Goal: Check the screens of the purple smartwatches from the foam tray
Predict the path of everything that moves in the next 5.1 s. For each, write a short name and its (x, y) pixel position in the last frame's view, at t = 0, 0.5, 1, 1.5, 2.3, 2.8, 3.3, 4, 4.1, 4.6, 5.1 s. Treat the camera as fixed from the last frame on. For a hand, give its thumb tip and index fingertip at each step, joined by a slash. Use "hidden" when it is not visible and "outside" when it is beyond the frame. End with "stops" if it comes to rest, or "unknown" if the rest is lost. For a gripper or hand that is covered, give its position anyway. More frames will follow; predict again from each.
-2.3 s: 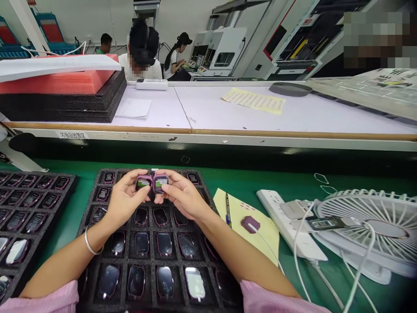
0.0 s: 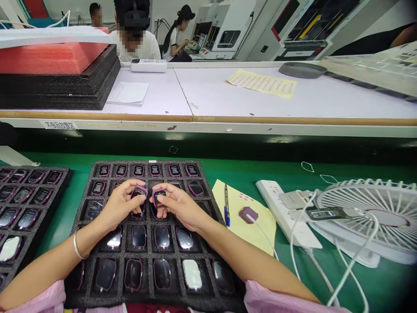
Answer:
purple smartwatch: (159, 198) (158, 186) (155, 187) hidden hidden hidden hidden hidden hidden hidden hidden
purple smartwatch: (175, 188) (175, 188) (175, 188) (182, 190) (136, 184) (137, 190) stops
purple smartwatch: (195, 188) (195, 188) (196, 188) (196, 189) (152, 189) (151, 191) (152, 191) (153, 190) stops
left hand: (148, 197)/(145, 185) (139, 197)/(141, 183) (151, 192)/(154, 175) (182, 195)/(181, 191) (145, 186)/(142, 175) (144, 193)/(142, 180) stops
right hand: (155, 198)/(153, 191) (159, 194)/(151, 179) (173, 181)/(172, 173) (193, 189)/(194, 188) (154, 194)/(151, 180) (154, 197)/(149, 184) (157, 194)/(147, 182) (160, 195)/(149, 182) stops

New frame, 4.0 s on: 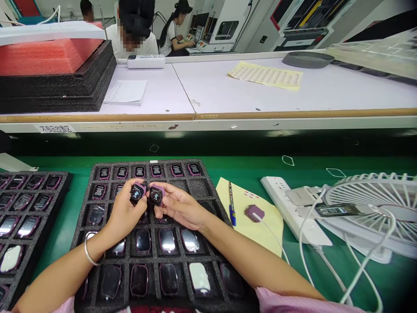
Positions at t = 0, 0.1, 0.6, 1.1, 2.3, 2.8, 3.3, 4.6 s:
purple smartwatch: (137, 193) (137, 193) (137, 193) (138, 193) (139, 190) (144, 190) stops
purple smartwatch: (156, 196) (157, 196) (158, 196) (159, 195) (161, 191) (165, 189) (164, 189) (164, 193)
left hand: (143, 196)/(142, 182) (144, 196)/(143, 182) (143, 196)/(141, 182) (144, 196)/(142, 181) (150, 195)/(143, 177) (144, 183)/(146, 178) (150, 191)/(146, 178) (150, 199)/(146, 185)
right hand: (163, 199)/(151, 185) (164, 199)/(152, 185) (165, 199)/(152, 185) (166, 198)/(152, 184) (166, 191)/(153, 179) (167, 183)/(159, 178) (162, 196)/(158, 181) (161, 204)/(158, 183)

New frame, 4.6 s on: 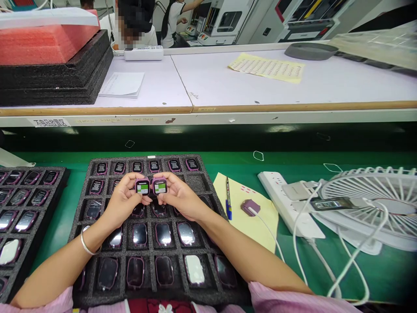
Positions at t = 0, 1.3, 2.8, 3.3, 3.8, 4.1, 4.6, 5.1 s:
purple smartwatch: (143, 187) (144, 189) (106, 256) (112, 218) (118, 180) (124, 131) (136, 127) (139, 127)
purple smartwatch: (160, 187) (160, 187) hidden hidden hidden (155, 138) (167, 124) (171, 125)
left hand: (147, 194)/(143, 179) (146, 190)/(144, 181) (108, 311)/(121, 195) unknown

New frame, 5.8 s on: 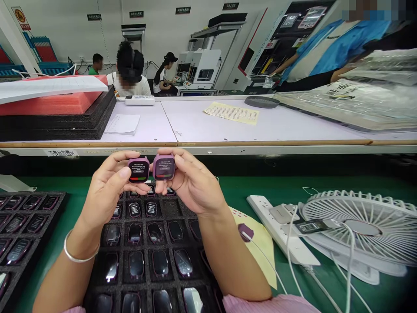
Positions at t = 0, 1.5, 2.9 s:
left hand: (131, 167)/(138, 156) (145, 178)/(138, 157) (134, 170)/(140, 155)
right hand: (173, 156)/(159, 152) (163, 176)/(159, 152) (161, 177)/(162, 154)

